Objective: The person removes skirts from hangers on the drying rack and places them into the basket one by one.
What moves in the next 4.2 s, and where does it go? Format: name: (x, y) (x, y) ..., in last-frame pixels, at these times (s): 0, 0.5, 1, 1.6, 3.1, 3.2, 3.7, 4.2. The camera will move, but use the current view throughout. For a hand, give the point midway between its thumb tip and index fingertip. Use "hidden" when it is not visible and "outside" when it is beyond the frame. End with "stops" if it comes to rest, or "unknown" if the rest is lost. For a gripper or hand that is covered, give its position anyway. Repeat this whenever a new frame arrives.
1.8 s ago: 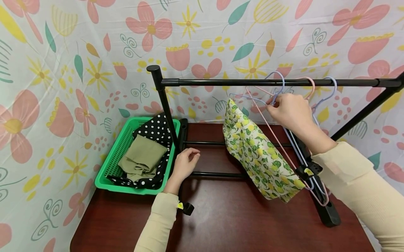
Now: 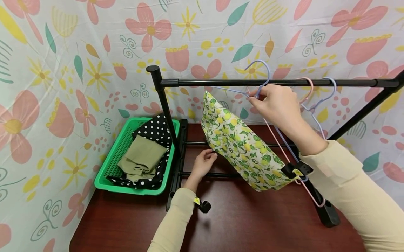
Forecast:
lemon-print skirt: (241, 146) (235, 143) (232, 142) (232, 144) (217, 139) stops
lavender-blue wire hanger: (252, 103) (248, 100) (244, 98) (245, 99) (251, 107) (251, 107) (255, 107) (257, 108)
left hand: (221, 151) (223, 151) (221, 148) (218, 150) (191, 137) (191, 136) (188, 131) (183, 125)
right hand: (260, 101) (255, 98) (248, 92) (253, 96) (264, 104) stops

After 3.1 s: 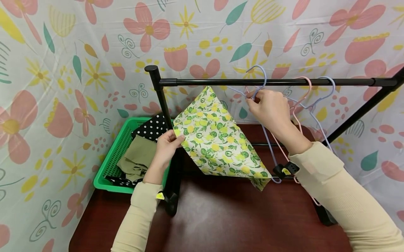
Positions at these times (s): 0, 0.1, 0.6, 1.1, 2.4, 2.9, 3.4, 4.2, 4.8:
lemon-print skirt: (216, 139) (216, 139) (217, 138) (217, 137) (216, 139) (218, 139) (207, 134) (191, 132) (157, 140)
lavender-blue wire hanger: (250, 106) (250, 107) (253, 107) (256, 108) (256, 108) (260, 109) (260, 110) (262, 110) (265, 111)
left hand: (191, 136) (190, 136) (187, 130) (181, 125) (165, 125) (162, 123) (161, 119) (148, 106) (123, 94)
right hand: (262, 103) (262, 103) (265, 104) (265, 104) (264, 105) (266, 104) (267, 105) (274, 108) (275, 108)

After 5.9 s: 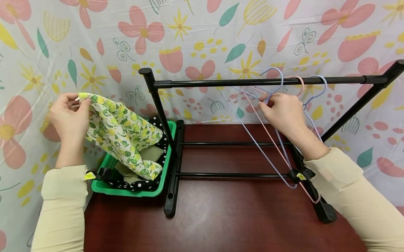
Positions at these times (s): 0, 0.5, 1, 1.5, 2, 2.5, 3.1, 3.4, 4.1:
lemon-print skirt: (122, 133) (130, 137) (137, 145) stops
lavender-blue wire hanger: (263, 111) (265, 111) (267, 112) (270, 113) (271, 115) (268, 117) stops
left hand: (92, 96) (107, 110) (124, 123) (132, 135) (142, 149) (147, 159) (150, 162) stops

